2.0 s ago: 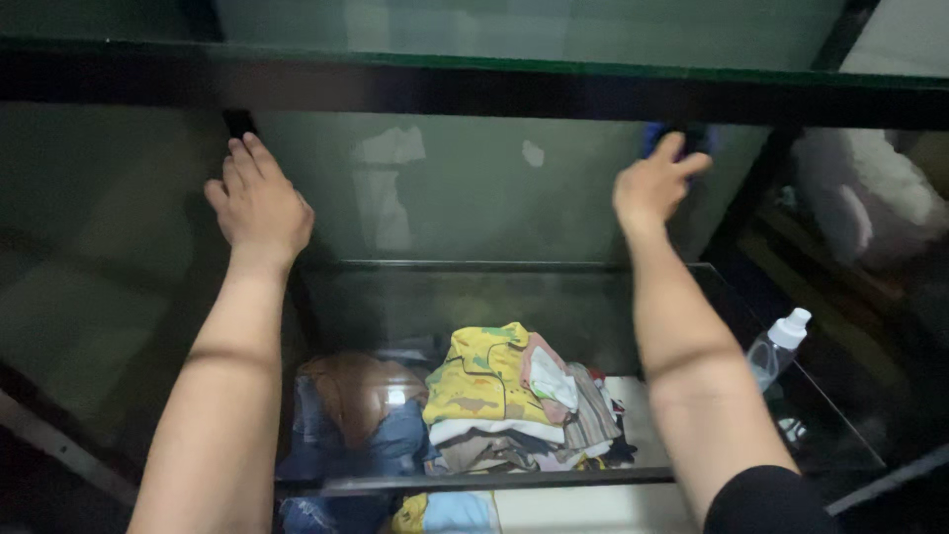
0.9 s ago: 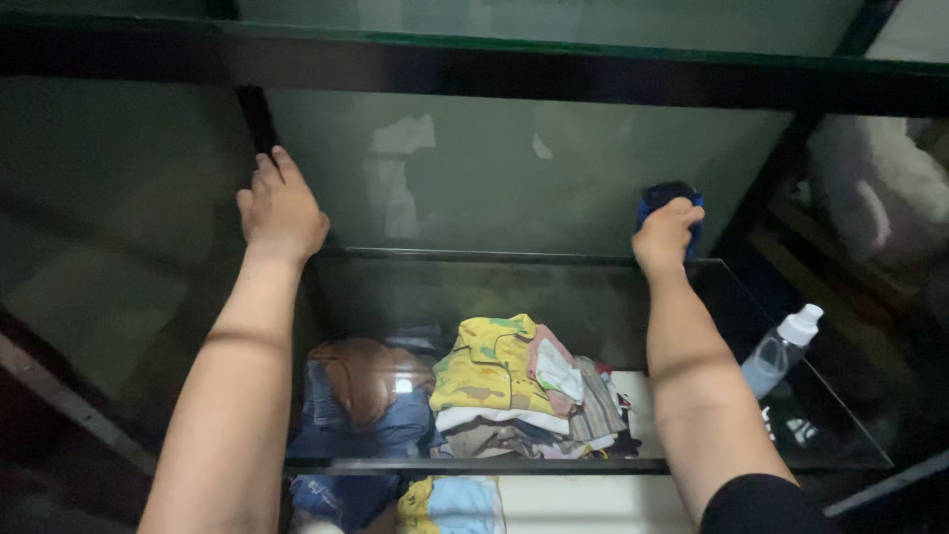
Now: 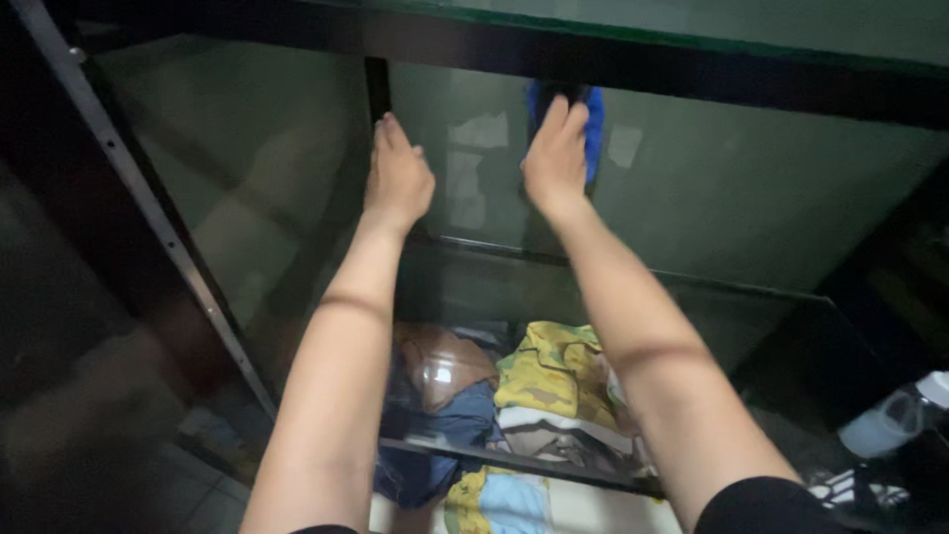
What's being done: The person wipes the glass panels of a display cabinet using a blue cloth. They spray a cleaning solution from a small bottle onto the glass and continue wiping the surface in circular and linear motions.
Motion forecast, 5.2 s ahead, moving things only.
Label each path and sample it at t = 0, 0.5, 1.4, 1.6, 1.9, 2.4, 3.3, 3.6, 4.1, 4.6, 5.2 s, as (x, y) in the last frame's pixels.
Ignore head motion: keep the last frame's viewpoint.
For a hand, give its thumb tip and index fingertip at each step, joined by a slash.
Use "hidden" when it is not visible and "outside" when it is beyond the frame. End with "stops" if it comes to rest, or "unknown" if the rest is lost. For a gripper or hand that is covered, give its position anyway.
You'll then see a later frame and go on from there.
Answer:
blue cloth with black trim: (568, 119) (536, 152) (489, 203) (547, 213) (622, 224) (444, 180) (662, 223) (529, 187) (534, 129) (803, 159) (514, 111)
left hand: (416, 152)/(384, 113) (389, 87)/(369, 75) (408, 184)/(387, 130) (403, 189)/(384, 138) (404, 194)/(386, 139) (397, 181)/(381, 144) (399, 189)/(390, 150) (406, 190)/(395, 168) (401, 196)/(393, 192) (393, 186)/(386, 170) (395, 167)/(385, 149)
right hand: (538, 150)/(557, 101) (429, 97)/(419, 79) (481, 242)/(474, 242) (544, 253)/(526, 246) (617, 258)/(594, 256) (445, 227)/(431, 216) (680, 253)/(641, 244) (551, 221)/(522, 214) (541, 173)/(521, 138) (744, 187)/(803, 143) (462, 106)/(461, 89)

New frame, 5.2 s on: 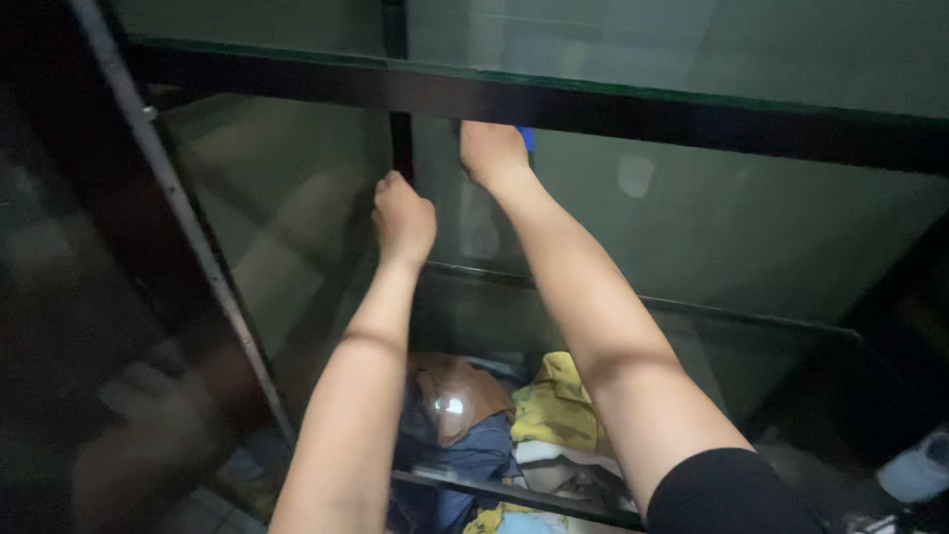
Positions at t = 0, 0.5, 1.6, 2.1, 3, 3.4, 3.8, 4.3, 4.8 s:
blue cloth with black trim: (523, 141) (466, 228) hidden hidden (814, 290) (857, 200) (860, 223) (862, 244) (767, 190)
left hand: (409, 197)/(400, 180) (416, 203)/(401, 185) (417, 205)/(386, 160) (418, 205)/(387, 163) (421, 202)/(384, 156) (418, 200)/(382, 157) (419, 201)/(382, 161) (427, 202)/(386, 162) (426, 206)/(384, 160)
right hand: (473, 137)/(472, 121) (457, 260)/(442, 252) (715, 143)/(726, 118) (850, 137)/(927, 116) (806, 283)/(844, 298) (806, 162)/(842, 162) (688, 155)/(690, 148) (798, 259)/(852, 255) (699, 200)/(763, 185)

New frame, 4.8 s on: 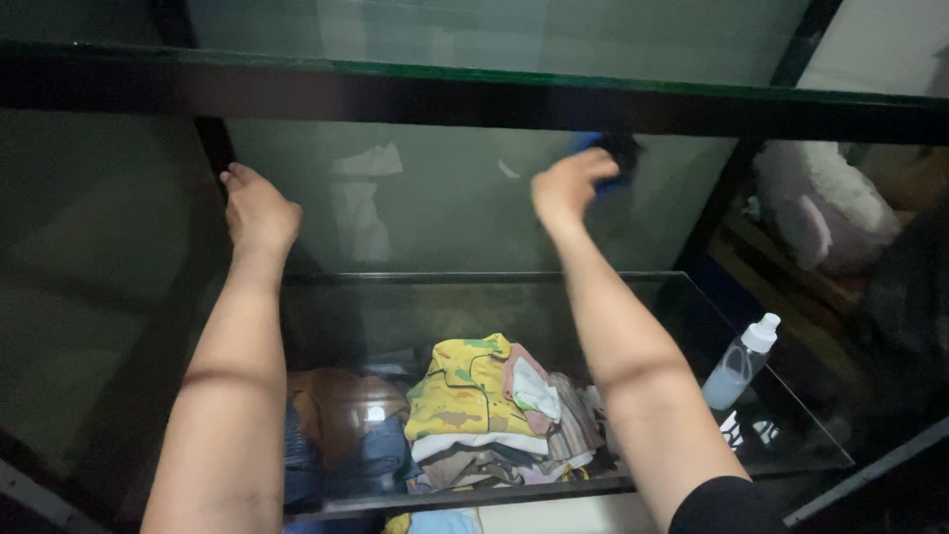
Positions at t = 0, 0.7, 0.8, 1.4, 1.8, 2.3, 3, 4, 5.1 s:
blue cloth with black trim: (607, 160) (637, 156) (668, 162) (585, 225) (447, 218) (642, 195) (477, 159) hidden (696, 200)
left hand: (285, 210)/(224, 164) (288, 217)/(225, 165) (287, 217)/(225, 165) (291, 216)/(229, 162) (285, 218)/(220, 164) (291, 218)/(223, 163) (297, 217)/(221, 159) (309, 222)/(228, 160) (298, 223)/(217, 154)
right hand: (555, 175)/(603, 157) (623, 189)/(645, 144) (646, 206)/(681, 158) (546, 244)/(592, 222) (432, 249)/(451, 225) (606, 215)/(656, 186) (476, 190)/(481, 164) (497, 122)/(486, 109) (674, 208)/(709, 201)

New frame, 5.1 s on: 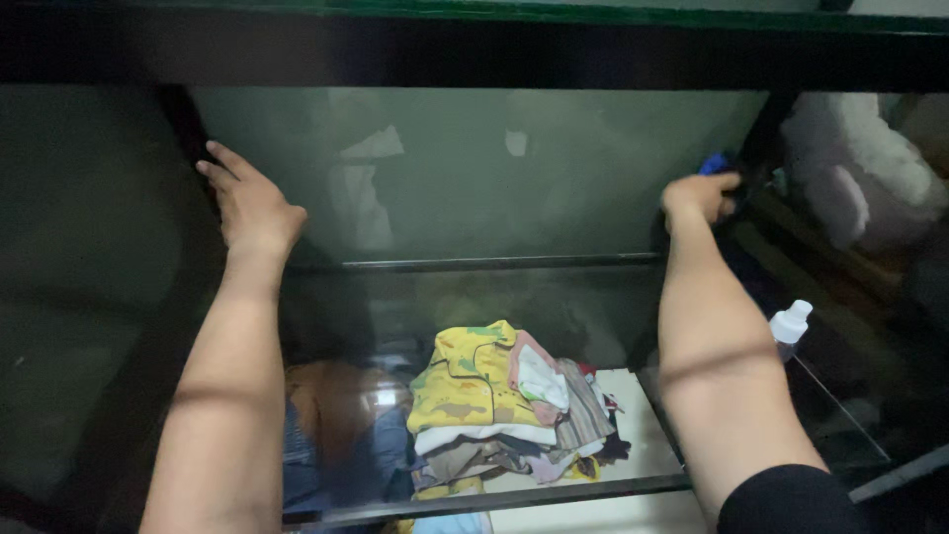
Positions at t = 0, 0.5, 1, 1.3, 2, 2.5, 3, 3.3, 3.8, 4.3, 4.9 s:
blue cloth with black trim: (721, 175) (588, 203) (480, 176) (624, 113) (552, 108) (516, 107) (340, 185) (413, 238) (485, 140) (478, 144) (391, 228)
left hand: (293, 213)/(203, 143) (295, 211)/(206, 143) (293, 219)/(208, 140) (295, 221)/(211, 140) (287, 225)/(212, 143) (284, 221)/(209, 141) (274, 225)/(201, 150) (266, 240)/(219, 176) (268, 281)/(274, 276) stops
right hand: (697, 184)/(735, 176) (554, 210)/(599, 203) (451, 204)/(494, 179) (588, 132)/(637, 105) (537, 144)/(556, 100) (452, 97)/(457, 83) (352, 223)/(317, 206) (430, 267)/(393, 252) (498, 197)/(464, 154) (495, 191)/(465, 156) (417, 248)/(373, 237)

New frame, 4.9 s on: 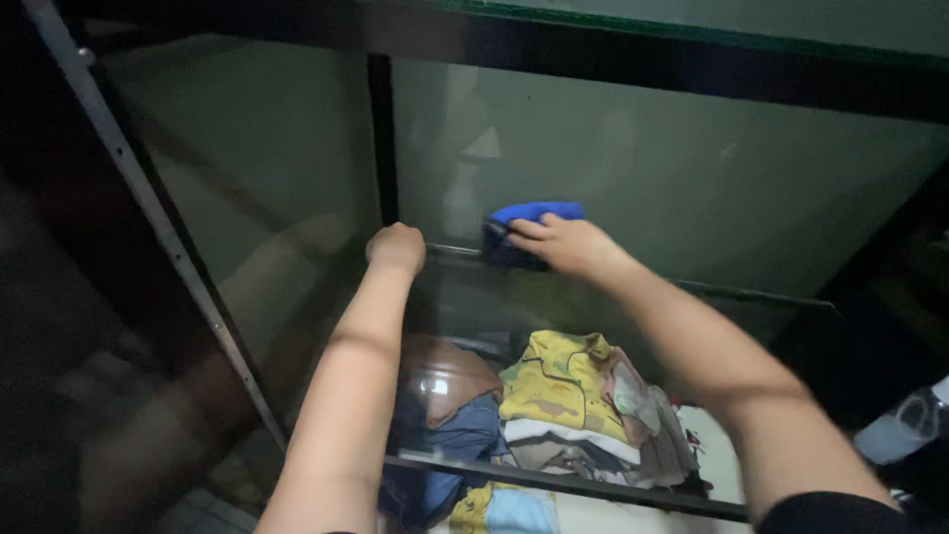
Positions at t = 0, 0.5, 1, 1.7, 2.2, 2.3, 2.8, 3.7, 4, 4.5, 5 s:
blue cloth with black trim: (529, 225) hidden hidden (453, 232) (559, 259) (588, 261) (607, 269) (517, 282) (412, 312) (437, 262) (384, 288)
left hand: (409, 254)/(410, 249) (409, 256)/(409, 250) (409, 260)/(407, 252) (406, 262)/(408, 252) (398, 262)/(399, 257) (399, 263)/(400, 259) (393, 327)/(391, 310) (412, 449)/(380, 422) (409, 445)/(384, 437) (414, 462)/(364, 370) (424, 464)/(351, 362)
right hand: (550, 248)/(511, 230) (552, 102)/(553, 78) (445, 69)/(442, 62) (453, 257)/(435, 237) (571, 276)/(559, 257) (599, 279)/(588, 259) (606, 285)/(596, 264) (512, 316)/(511, 282) (407, 357)/(398, 309) (413, 289)/(426, 256) (386, 312)/(380, 278)

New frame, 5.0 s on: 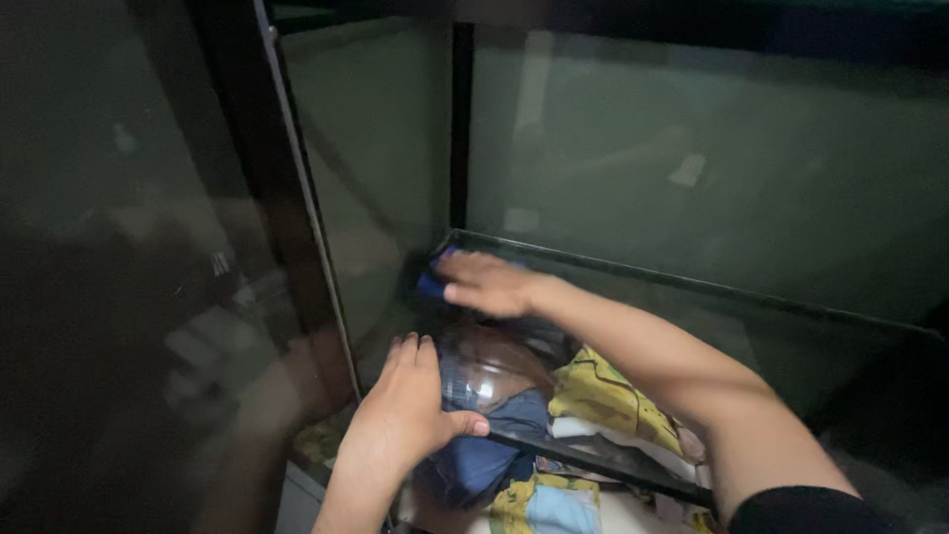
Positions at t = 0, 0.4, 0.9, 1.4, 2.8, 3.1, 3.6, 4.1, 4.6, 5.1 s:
blue cloth with black trim: (449, 273) (473, 246) (475, 335) (463, 273) (517, 250) (539, 254) (579, 396) (584, 259) (603, 347) (584, 293)
left hand: (485, 432)/(421, 333) (486, 426)/(420, 315) (495, 424)/(426, 308) (500, 430)/(442, 324) (493, 425)/(454, 325) (495, 429)/(458, 325) (538, 388)/(504, 278) (558, 453)/(538, 324) (562, 455)/(540, 328) (569, 460)/(546, 327)
right hand: (451, 294)/(445, 264) (445, 270)/(457, 238) (437, 408)/(403, 349) (462, 296)/(457, 266) (519, 270)/(513, 247) (530, 277)/(526, 251) (591, 450)/(552, 396) (581, 283)/(577, 257) (602, 402)/(573, 349) (589, 319)/(574, 289)

